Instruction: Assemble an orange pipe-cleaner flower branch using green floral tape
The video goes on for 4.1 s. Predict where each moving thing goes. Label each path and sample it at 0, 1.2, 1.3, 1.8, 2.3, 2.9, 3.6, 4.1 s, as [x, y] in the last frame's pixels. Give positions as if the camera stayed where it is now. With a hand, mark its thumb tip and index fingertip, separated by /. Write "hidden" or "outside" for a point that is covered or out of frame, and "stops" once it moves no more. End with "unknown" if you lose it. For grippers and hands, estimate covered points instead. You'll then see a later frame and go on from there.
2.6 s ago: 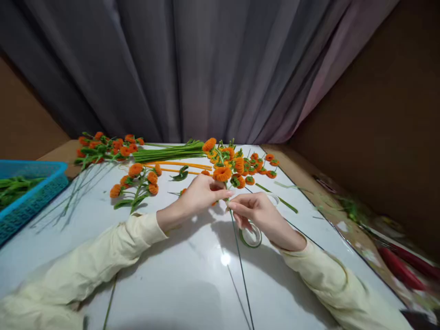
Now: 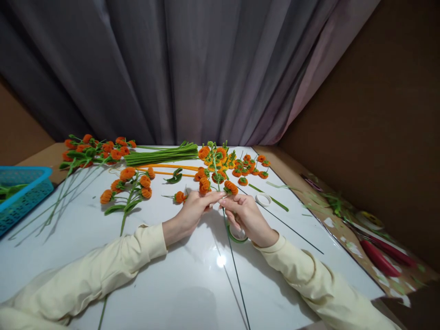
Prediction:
orange pipe-cleaner flower branch: [219, 186] [227, 180] [222, 187] [217, 192] [218, 195] [218, 193] [217, 194] [215, 190]
green floral tape roll: [238, 231] [247, 227] [243, 228] [240, 233] stops
left hand: [226, 193]/[213, 206] [218, 183]/[224, 194] [219, 179]/[224, 194] [224, 201]/[223, 206] [229, 202]/[217, 210] [227, 208]/[218, 211] [224, 197]/[210, 206] [225, 190]/[211, 200]
right hand: [218, 199]/[222, 210] [229, 201]/[241, 217] [224, 205]/[239, 222] [215, 215]/[226, 223] [216, 213]/[225, 222] [220, 215]/[223, 225] [217, 214]/[226, 221] [216, 211]/[224, 219]

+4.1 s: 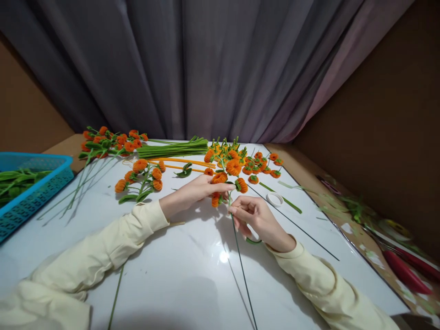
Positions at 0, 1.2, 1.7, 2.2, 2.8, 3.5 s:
left hand: [237, 187]/[222, 196] [230, 178]/[226, 185] [222, 183]/[226, 179] [214, 190]/[218, 185] [212, 198]/[226, 183] [235, 198]/[232, 202]

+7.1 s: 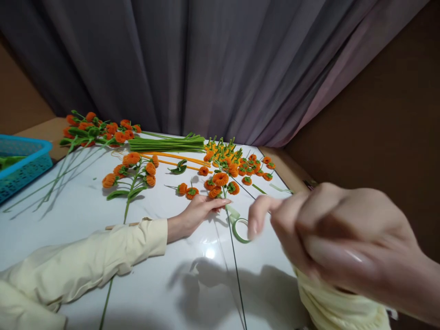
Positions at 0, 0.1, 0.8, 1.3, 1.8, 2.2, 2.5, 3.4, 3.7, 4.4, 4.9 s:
small orange pipe-cleaner flower: [247, 181] [247, 181] [247, 181] [247, 181] [247, 181] [247, 181] [247, 181] [247, 181] [247, 181] [252, 178] [244, 208]
right hand: [304, 223]/[324, 266] [265, 165]/[286, 205] [240, 161]/[244, 169] [231, 173]/[254, 195] [233, 206]/[234, 209] [227, 205]/[231, 216] [226, 209]/[230, 218] [229, 211]/[227, 215] [251, 182]/[250, 180] [261, 172]/[258, 168] [249, 198]/[239, 200]

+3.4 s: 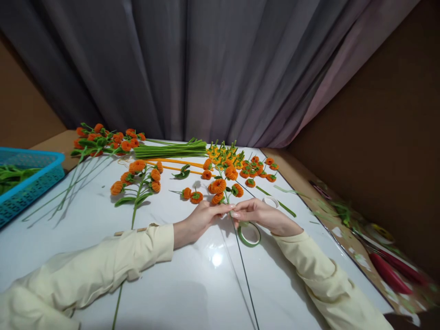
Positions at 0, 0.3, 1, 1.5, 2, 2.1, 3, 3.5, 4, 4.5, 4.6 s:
small orange pipe-cleaner flower: [250, 182] [250, 182] [263, 181] [256, 208] [252, 204] [251, 203] [244, 200] [241, 197] [239, 196] [239, 199] [239, 199]
right hand: [233, 215]/[231, 219] [254, 185]/[254, 183] [264, 174]/[261, 170] [253, 201]/[243, 203] [251, 207]/[235, 205] [249, 206]/[239, 204] [242, 203]/[235, 197] [246, 204]/[237, 191] [237, 218]/[232, 217] [239, 203]/[241, 204] [239, 203]/[240, 206]

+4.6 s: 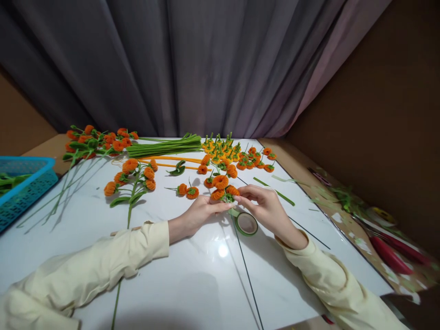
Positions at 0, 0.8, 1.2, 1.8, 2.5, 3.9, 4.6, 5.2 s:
orange pipe-cleaner flower branch: [224, 188] [223, 189] [223, 191] [224, 192] [222, 191] [227, 189] [220, 173] [219, 178]
green floral tape roll: [246, 223] [246, 224] [246, 224] [248, 228] [254, 233] hidden [237, 227] [240, 223]
small orange pipe-cleaner flower: [232, 192] [232, 193] [232, 195] [232, 197] [229, 196] [236, 208] hidden hidden
left hand: [234, 205]/[235, 205] [234, 207]/[234, 208] [235, 209]/[237, 204] [234, 211]/[232, 210] [234, 207]/[226, 209] [240, 223]/[229, 220] [232, 193]/[228, 204] [230, 199]/[207, 207]
right hand: [233, 195]/[236, 198] [228, 217]/[234, 218] [231, 216]/[237, 223] [230, 216]/[238, 226] [227, 213]/[230, 223] [229, 231]/[236, 242] [225, 201]/[226, 213] [232, 208]/[235, 216]

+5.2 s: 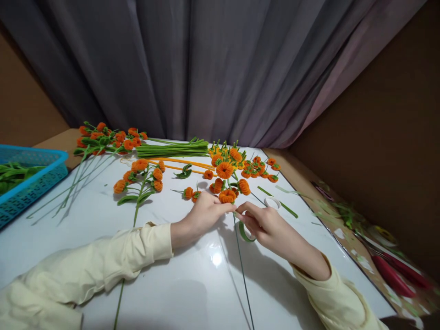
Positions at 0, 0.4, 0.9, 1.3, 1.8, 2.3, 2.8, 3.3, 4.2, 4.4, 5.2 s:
orange pipe-cleaner flower branch: [229, 185] [230, 188] [231, 189] [230, 189] [231, 186] [234, 185] [226, 187] [231, 176] [244, 178] [242, 174] [229, 176]
green floral tape roll: [247, 231] [248, 237] [246, 240] [251, 244] [248, 239] [245, 241] [243, 236] [240, 231] [241, 242] [241, 240] [240, 237]
left hand: [239, 207]/[215, 213] [235, 211]/[217, 216] [238, 210]/[220, 220] [239, 209]/[219, 221] [244, 207]/[239, 219] [251, 218]/[246, 221] [244, 230]/[252, 224] [244, 193]/[243, 204] [257, 212]/[250, 214] [253, 203]/[248, 210] [242, 194]/[239, 202]
right hand: [240, 215]/[242, 224] [232, 220]/[240, 229] [238, 220]/[245, 230] [237, 219]/[238, 229] [237, 215]/[234, 225] [239, 221]/[233, 233] [239, 235]/[237, 237] [235, 200]/[236, 213] [237, 221]/[239, 235] [240, 212]/[236, 224] [232, 205]/[227, 212]

